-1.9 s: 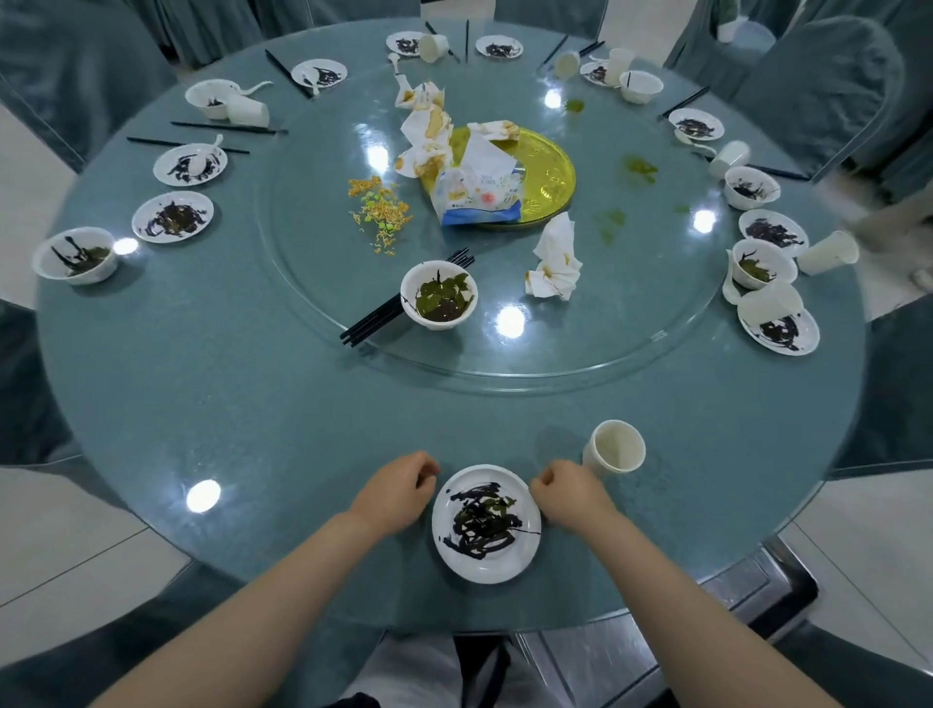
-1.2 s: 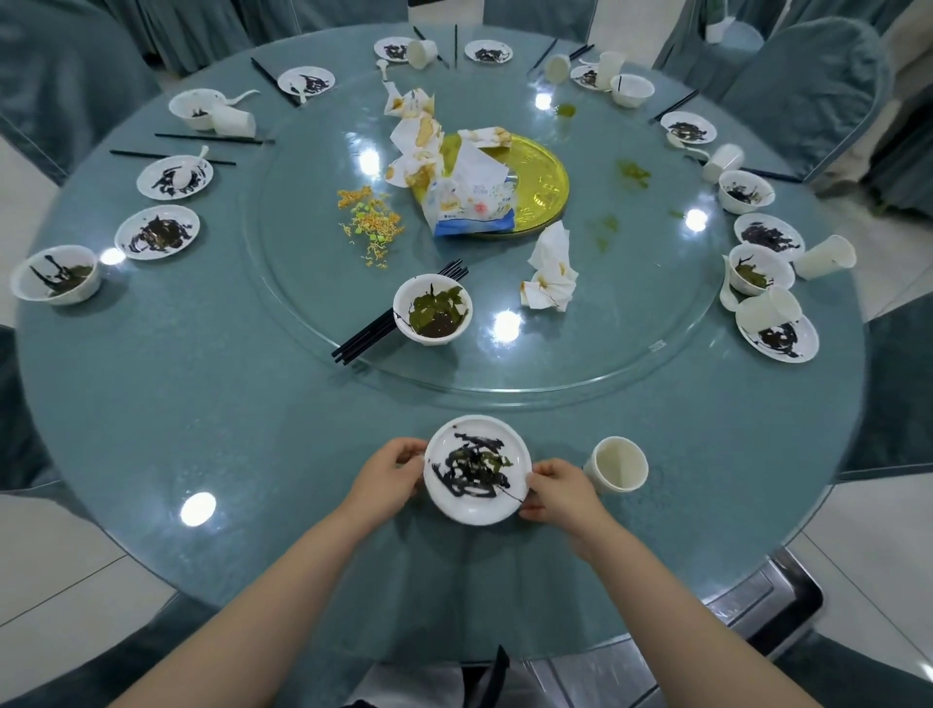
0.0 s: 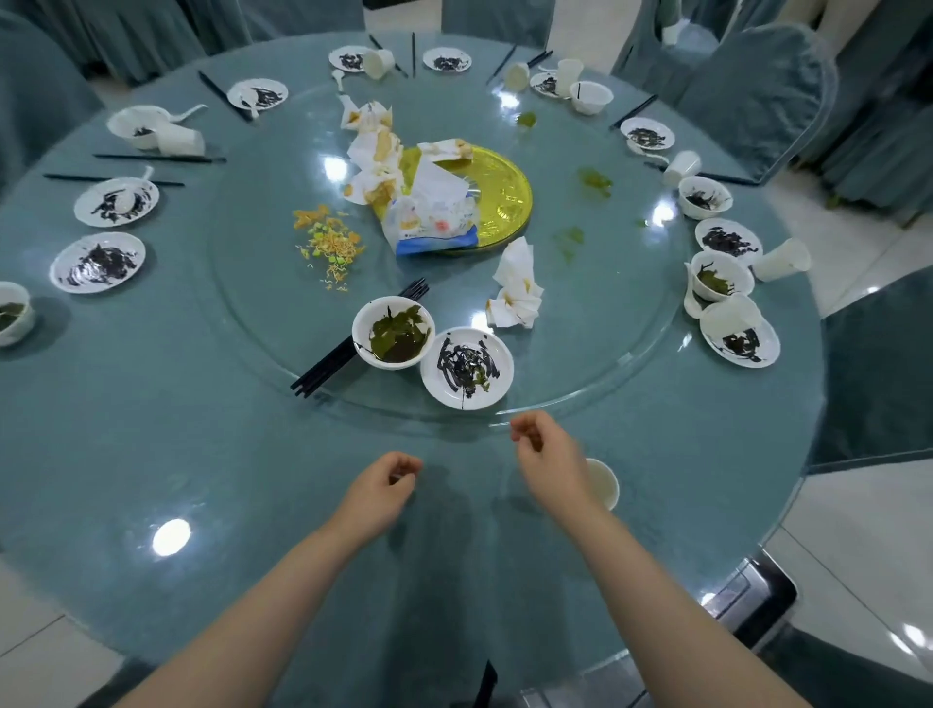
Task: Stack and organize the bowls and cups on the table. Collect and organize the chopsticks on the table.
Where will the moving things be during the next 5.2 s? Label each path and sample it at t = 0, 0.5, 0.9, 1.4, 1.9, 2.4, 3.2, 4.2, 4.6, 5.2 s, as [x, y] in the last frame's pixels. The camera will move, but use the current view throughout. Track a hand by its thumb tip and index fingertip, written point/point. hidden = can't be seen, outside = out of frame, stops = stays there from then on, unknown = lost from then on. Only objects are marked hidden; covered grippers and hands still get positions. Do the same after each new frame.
white cup: [599, 485] [571, 491] [568, 448] [544, 337] [530, 337] [536, 344] stops
left hand: [410, 476]/[421, 470] [443, 487]/[456, 482] [431, 483]/[445, 478] [388, 481]/[402, 473] [369, 498]/[382, 490] [274, 525]/[280, 493] outside unknown
right hand: [524, 443]/[510, 431] [589, 504]/[568, 454] [553, 458]/[573, 420] [524, 340]/[561, 301] [503, 345]/[540, 305] [447, 419]/[466, 372] outside outside outside outside

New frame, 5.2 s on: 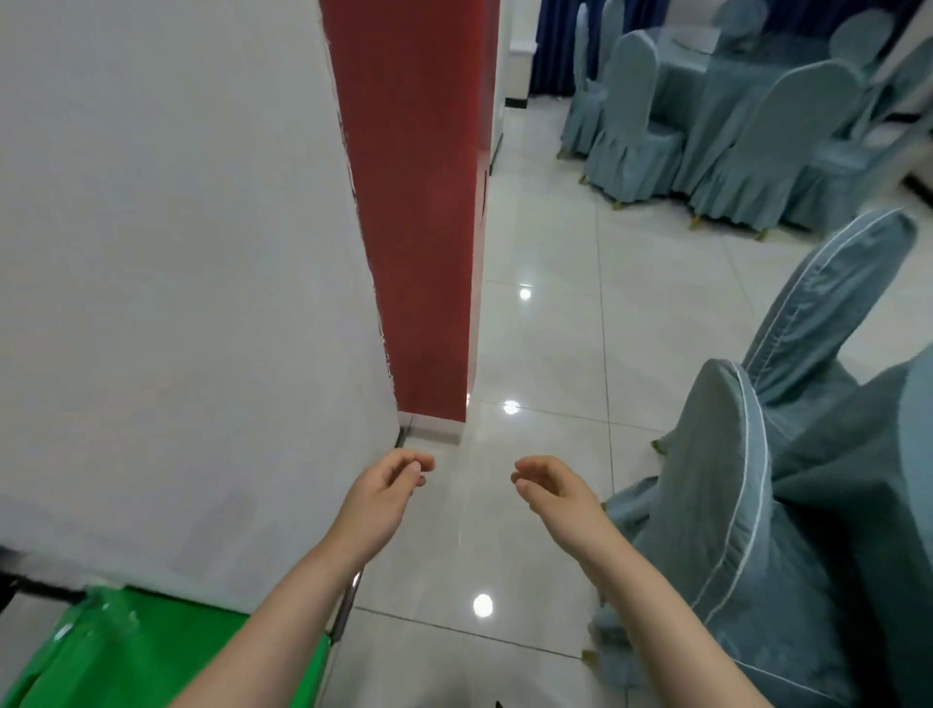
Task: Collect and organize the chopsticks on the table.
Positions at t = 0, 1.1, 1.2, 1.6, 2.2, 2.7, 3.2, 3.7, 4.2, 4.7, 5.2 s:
left hand: [414, 467]/[432, 464] [654, 253]/[668, 256] [670, 246]/[682, 250] [711, 215]/[721, 222] [865, 260]/[870, 266] outside outside outside outside outside outside
right hand: [520, 479]/[515, 465] [719, 285]/[720, 278] [732, 274]/[733, 269] [762, 252]/[766, 246] [914, 315]/[917, 302] outside outside outside outside outside outside

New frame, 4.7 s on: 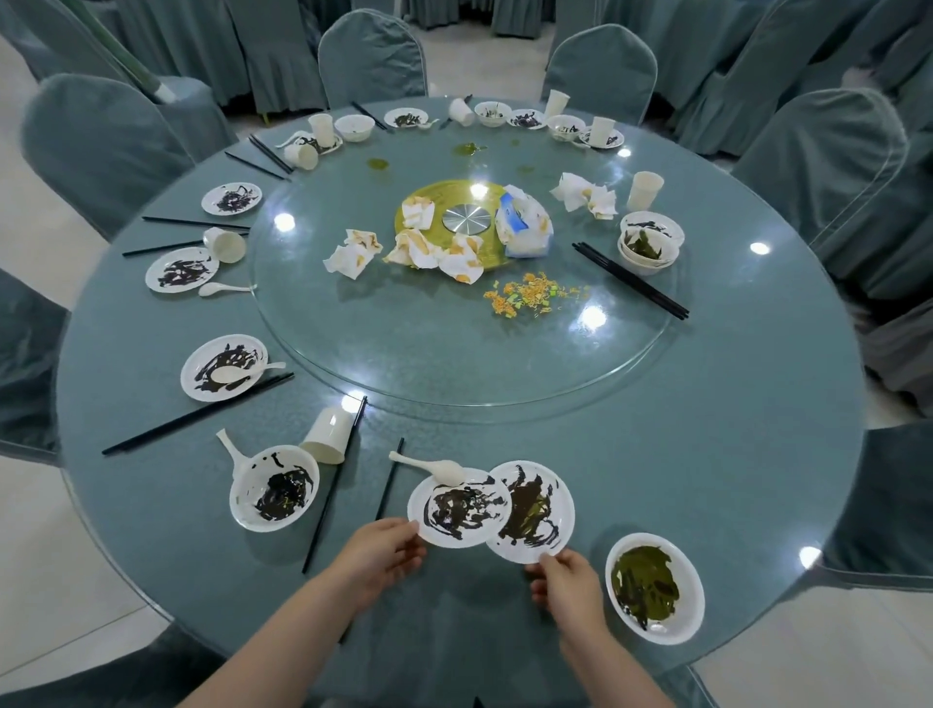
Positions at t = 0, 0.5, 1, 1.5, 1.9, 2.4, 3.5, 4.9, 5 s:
small white plate with dark sauce: [459, 508] [479, 528] [475, 537] stops
small white plate with brown sauce: [531, 511] [480, 534] hidden hidden hidden hidden hidden hidden hidden
white bowl with dark sauce: [274, 488] [274, 488] [274, 488] [281, 489] [290, 495] [371, 483] [438, 508] hidden hidden
white bowl with green sauce: [653, 587] [653, 587] [653, 587] [653, 587] [653, 587] [653, 587] [571, 551] [524, 451] [546, 453]
white soup spoon: [434, 469] [458, 462] stops
left hand: [419, 528]/[423, 532] [440, 543]/[425, 529] [362, 488]/[361, 496] [264, 453]/[266, 435] [269, 460]/[273, 462] [332, 465]/[335, 466] [399, 499]/[401, 498] [342, 439]/[355, 431] [332, 436]/[342, 417]
right hand: [546, 562]/[536, 561] [511, 557]/[510, 572] [510, 532]/[521, 559] [499, 519]/[494, 535] [506, 518]/[500, 531] [551, 510]/[545, 513] [607, 550]/[601, 534] [545, 482]/[541, 476] [560, 488]/[559, 482]

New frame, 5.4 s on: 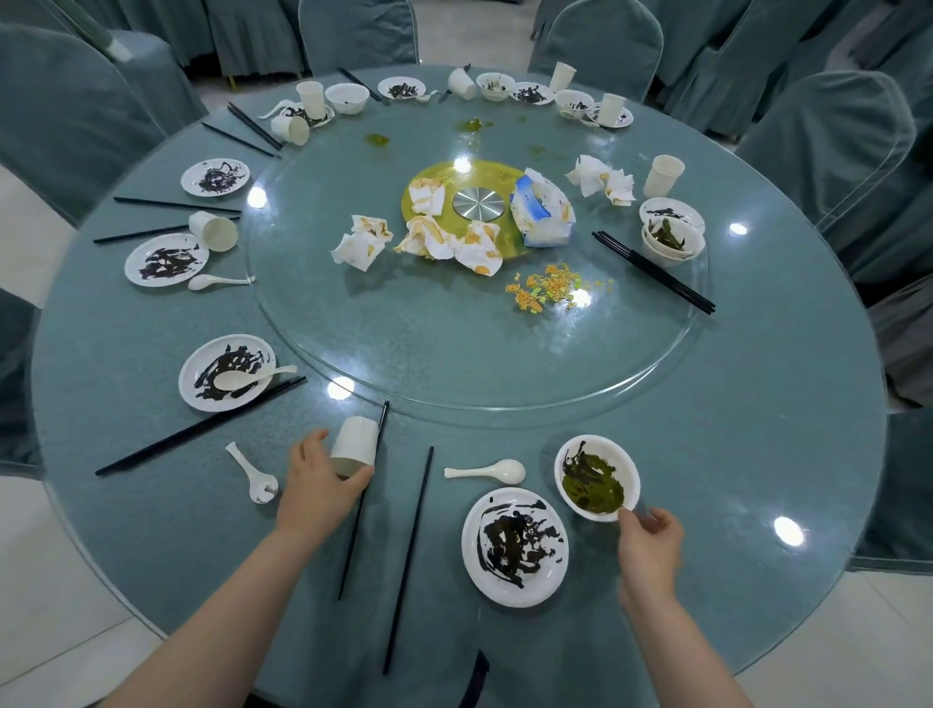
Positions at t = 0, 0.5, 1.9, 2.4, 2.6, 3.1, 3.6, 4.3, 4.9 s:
white cup: [353, 445] [346, 445] [317, 466] stops
white soup spoon: [493, 472] [493, 472] [469, 464] [399, 441] [386, 442] [393, 475] [381, 454] [394, 448] [441, 455]
white soup spoon with sauce stain: [255, 476] [255, 476] [255, 476] [261, 412] [312, 426] [348, 435] [336, 431] [354, 440] [406, 427]
white soup spoon: [245, 378] [245, 378] [245, 378] [245, 378] [245, 378] [245, 378] [245, 378] [232, 378] [264, 377]
left hand: [369, 468]/[321, 432] [361, 460]/[323, 443] [251, 481]/[248, 484] [288, 447]/[294, 445] [337, 459]/[343, 454] [369, 472]/[381, 462] [368, 467]/[381, 455] [268, 386]/[269, 379] [225, 377]/[238, 367]
right hand: [622, 510]/[645, 510] [551, 508]/[551, 478] [479, 464]/[475, 463] [424, 441]/[414, 440] [402, 426]/[393, 425] [418, 425]/[394, 412] [408, 403]/[393, 396] [423, 412]/[412, 411] [447, 419]/[431, 411]

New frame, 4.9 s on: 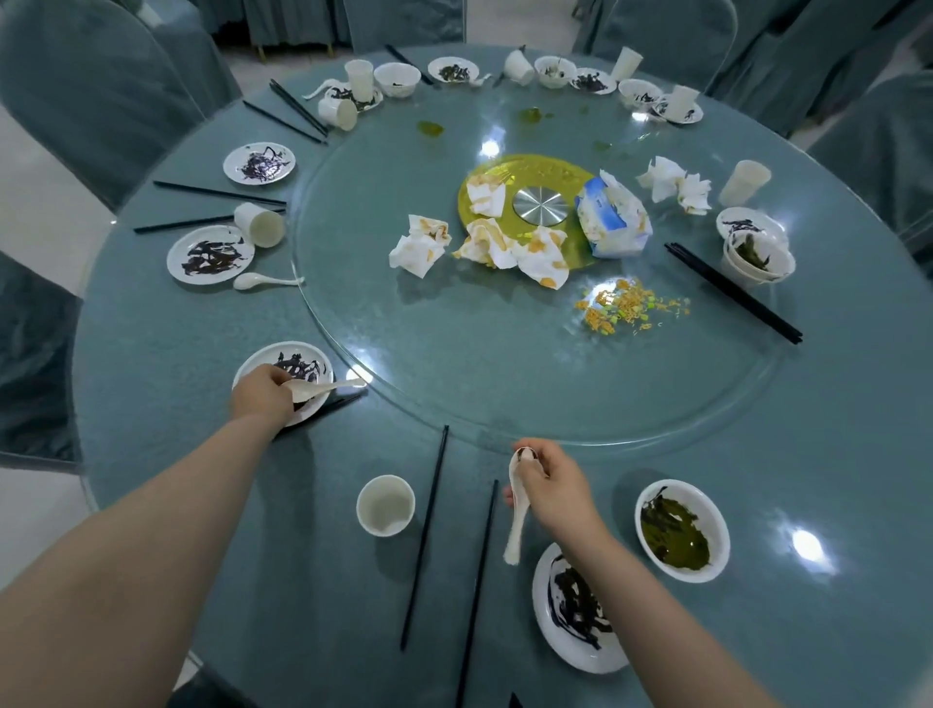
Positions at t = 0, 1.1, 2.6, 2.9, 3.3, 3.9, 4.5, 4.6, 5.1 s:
white soup spoon: [519, 499] [532, 577] [526, 542] [583, 521] [672, 533] stops
white soup spoon with sauce stain: [519, 499] [532, 577] [526, 542] [583, 521] [672, 533] stops
white soup spoon: [313, 388] [528, 554] [531, 547] [589, 525] [675, 536] stops
pair of black chopsticks: [324, 409] [324, 409] [324, 409] [324, 409] [324, 409] [324, 409] [324, 409] [253, 444] [286, 454]
left hand: [278, 392]/[290, 379] [508, 506]/[530, 516] [508, 528]/[519, 522] [531, 517]/[526, 498] [519, 511]/[519, 496] [486, 470]/[486, 458] [296, 472]/[274, 447] [277, 479]/[241, 448] [272, 472]/[266, 467]
right hand: [526, 459]/[510, 451] [508, 526]/[539, 512] [561, 555]/[558, 549] [619, 552]/[623, 556] [718, 563]/[712, 560] [622, 512]/[615, 506] [482, 525]/[421, 499] [476, 521]/[418, 500] [482, 512]/[476, 513]

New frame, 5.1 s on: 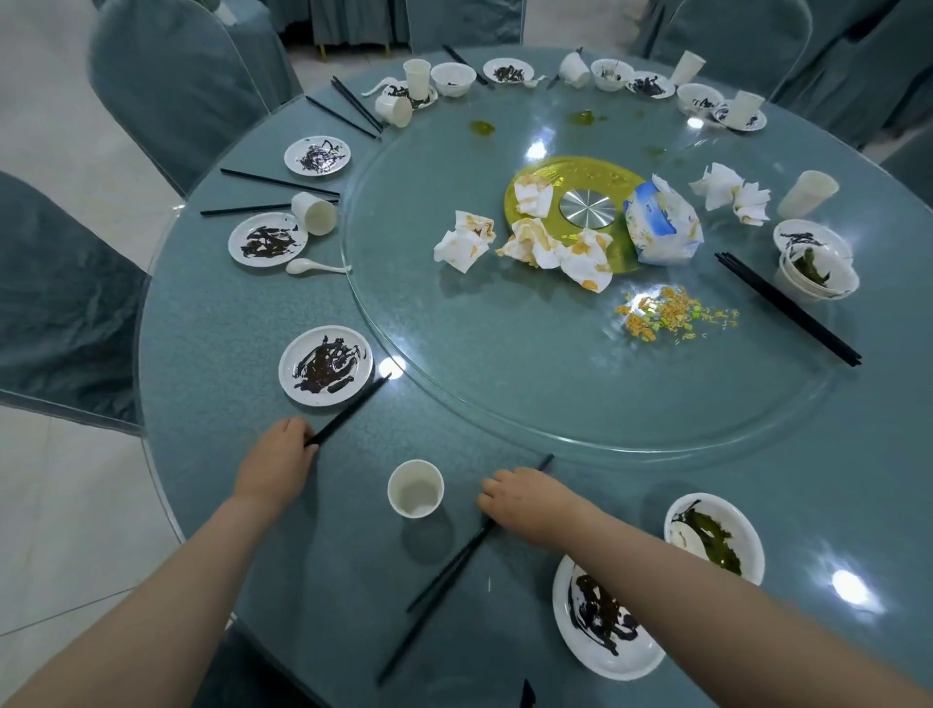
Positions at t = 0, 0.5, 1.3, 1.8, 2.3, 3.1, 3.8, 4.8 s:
pair of black chopsticks: [324, 432] [338, 457] [442, 477] [506, 506] [506, 510] [504, 496] [533, 554] [507, 537]
pair of black chopsticks: [464, 559] [462, 566] [511, 463] [512, 511] [512, 510] [506, 487] [533, 545] [511, 533]
left hand: [310, 448]/[305, 443] [324, 465]/[316, 464] [443, 466]/[452, 457] [507, 492]/[512, 483] [514, 493]/[515, 481] [510, 487]/[509, 475] [543, 553]/[550, 540] [521, 521]/[528, 517]
right hand: [508, 507]/[502, 508] [549, 536]/[528, 532] [525, 533]/[529, 530] [513, 557]/[513, 552] [518, 564]/[515, 558] [517, 594]/[517, 602] [583, 391]/[567, 371] [540, 402]/[527, 384]

